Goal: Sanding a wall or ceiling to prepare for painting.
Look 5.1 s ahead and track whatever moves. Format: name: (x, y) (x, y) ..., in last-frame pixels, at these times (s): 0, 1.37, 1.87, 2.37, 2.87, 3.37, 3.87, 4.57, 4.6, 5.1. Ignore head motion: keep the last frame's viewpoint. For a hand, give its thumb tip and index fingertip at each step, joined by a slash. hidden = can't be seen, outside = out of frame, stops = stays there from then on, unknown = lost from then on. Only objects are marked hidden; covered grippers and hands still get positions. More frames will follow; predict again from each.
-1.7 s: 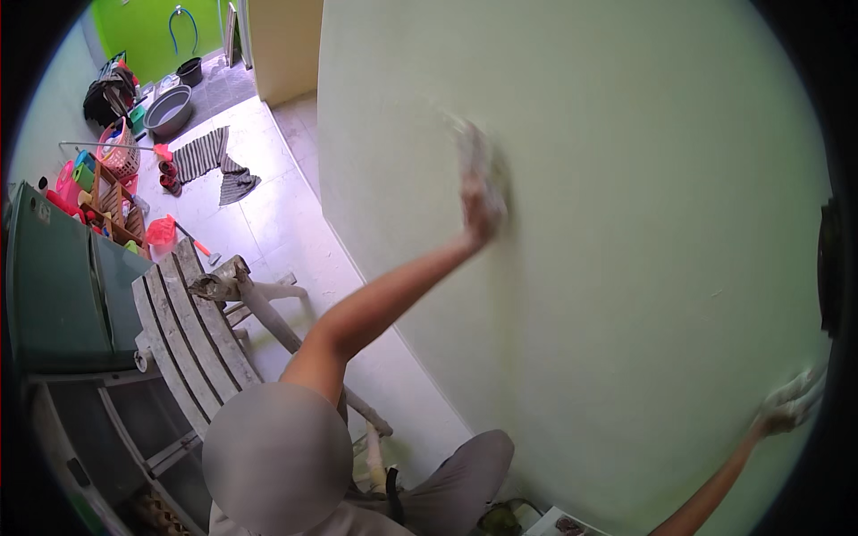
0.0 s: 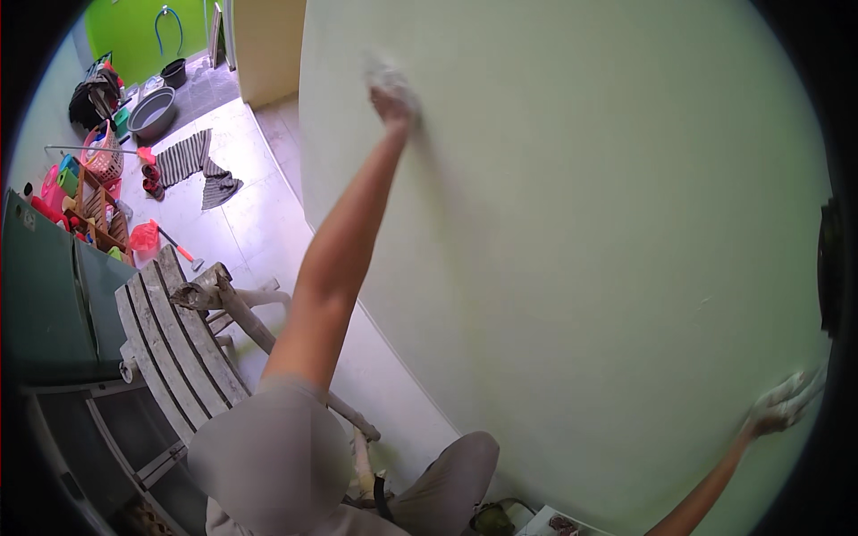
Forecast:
folded dusty sandpaper: (390, 80) (426, 165) (429, 185) (409, 90) (445, 27) outside outside (630, 10) (662, 49) (573, 86)
left hand: (405, 72)/(391, 60) (426, 151)/(405, 132) (428, 171)/(405, 155) (408, 72)/(385, 56) (450, 15)/outside outside outside (645, 26)/outside (651, 36)/outside (554, 79)/(532, 33)

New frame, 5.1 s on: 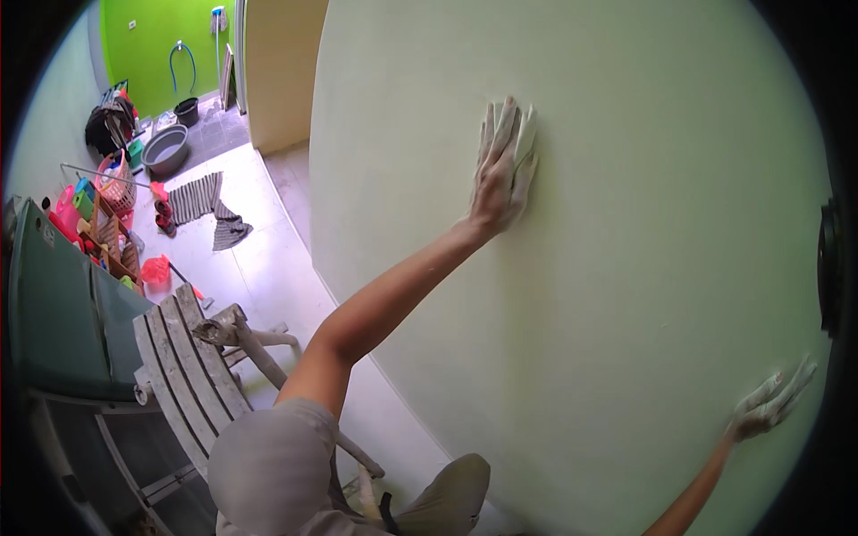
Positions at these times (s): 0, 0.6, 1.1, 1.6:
folded dusty sandpaper: (520, 138) (386, 151) (403, 192) (380, 208)
left hand: (502, 134)/(481, 92) (387, 137)/(361, 118) (404, 176)/(377, 161) (376, 194)/(354, 183)

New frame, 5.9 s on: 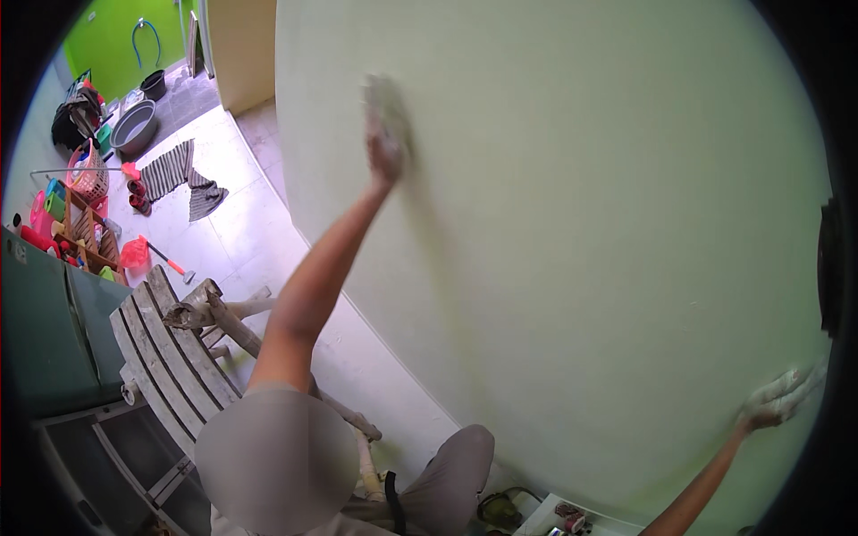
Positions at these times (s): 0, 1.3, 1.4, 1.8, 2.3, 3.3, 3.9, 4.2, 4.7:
folded dusty sandpaper: (390, 113) (442, 403) (400, 402) (399, 406) (414, 400) (431, 402) (431, 421) (429, 408) (419, 410)
left hand: (394, 111)/(376, 81) (450, 406)/(433, 401) (415, 396)/(395, 399) (402, 402)/(393, 403) (416, 402)/(406, 393) (684, 483)/(701, 489) (793, 329)/(821, 302) (448, 288)/(422, 259) (669, 225)/(658, 158)

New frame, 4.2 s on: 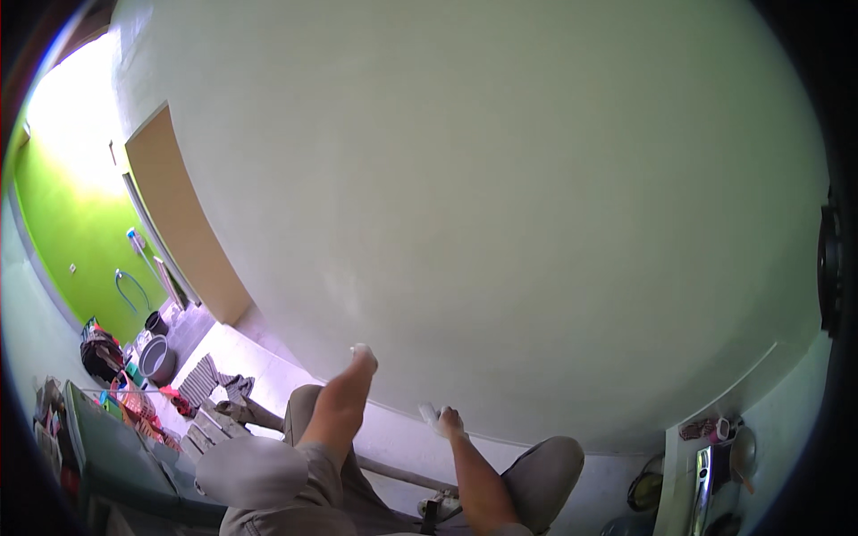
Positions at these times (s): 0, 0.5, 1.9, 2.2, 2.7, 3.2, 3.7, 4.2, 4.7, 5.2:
folded dusty sandpaper: (429, 414) (424, 421) (455, 361) (426, 367) (409, 399) (417, 411) (413, 406) (410, 400) stops
left hand: (355, 309)/(335, 305) (346, 176)/(319, 166) (380, 356)/(401, 371) (376, 352)/(387, 371) (401, 365)/(393, 382) (413, 390)/(404, 388) (412, 396)/(412, 396) stops
right hand: (425, 414)/(435, 411) (418, 424)/(429, 416) (438, 373)/(445, 368) (427, 377)/(432, 369) (415, 406)/(412, 388) (423, 409)/(426, 406) (416, 408)/(416, 407) stops

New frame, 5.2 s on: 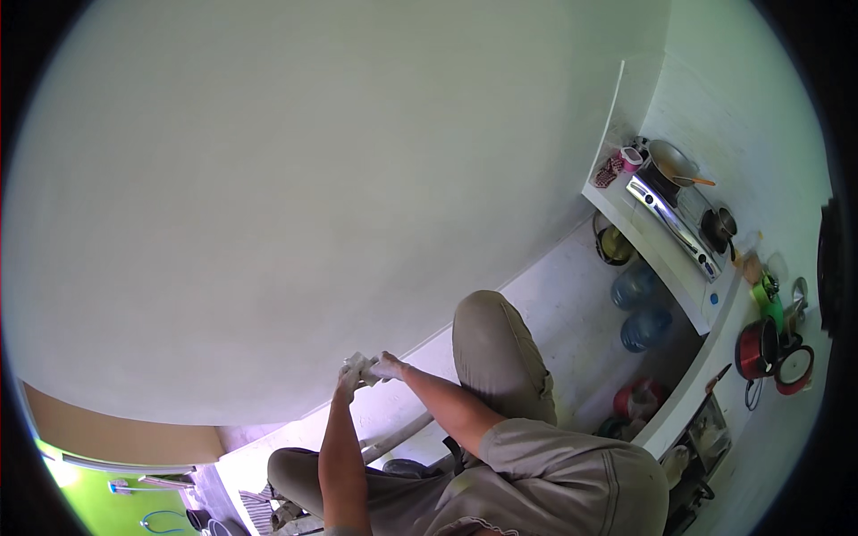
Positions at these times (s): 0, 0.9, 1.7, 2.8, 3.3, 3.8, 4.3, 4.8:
folded dusty sandpaper: (361, 367) (362, 349) (368, 349) (374, 350) (379, 352) (378, 342) outside hidden
left hand: (359, 355)/(360, 357) (354, 339)/(363, 343) (359, 339)/(370, 345) (367, 356)/(366, 351) (371, 348)/(367, 339) (368, 364)/(365, 356) (105, 161)/(67, 152) (67, 167)/(49, 157)
right hand: (365, 369)/(367, 367) (349, 334)/(349, 343) (351, 338)/(352, 334) (381, 329)/(396, 322) (382, 328)/(397, 321) (381, 326)/(396, 317) outside unknown

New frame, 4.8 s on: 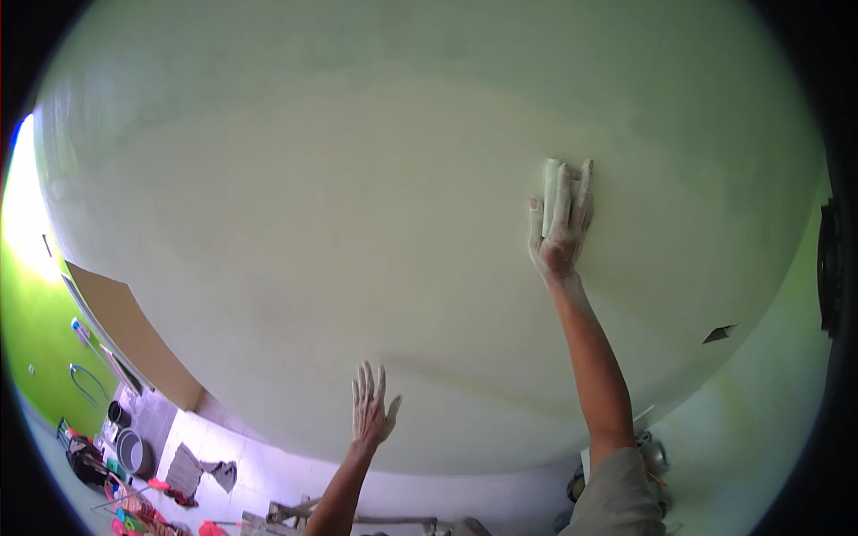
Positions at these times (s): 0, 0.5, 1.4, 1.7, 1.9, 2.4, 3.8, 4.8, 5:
folded dusty sandpaper: (554, 192) (459, 165) (400, 180) (535, 148) (473, 182) (456, 167) (359, 198) (562, 183) (690, 198)
left hand: (400, 396)/(380, 365) (372, 515)/(348, 492) (381, 498)/(357, 478) (401, 403)/(376, 375) (411, 323)/(374, 287) (390, 336)/(353, 297) (329, 460)/(297, 426) (427, 280)/(400, 228) (432, 266)/(404, 218)
right hand: (536, 193)/(568, 163) (469, 175)/(442, 133) (418, 193)/(385, 157) (520, 157)/(525, 122) (477, 196)/(457, 162) (457, 179)/(463, 136) (364, 203)/(353, 170) (567, 207)/(561, 160) (666, 187)/(684, 174)

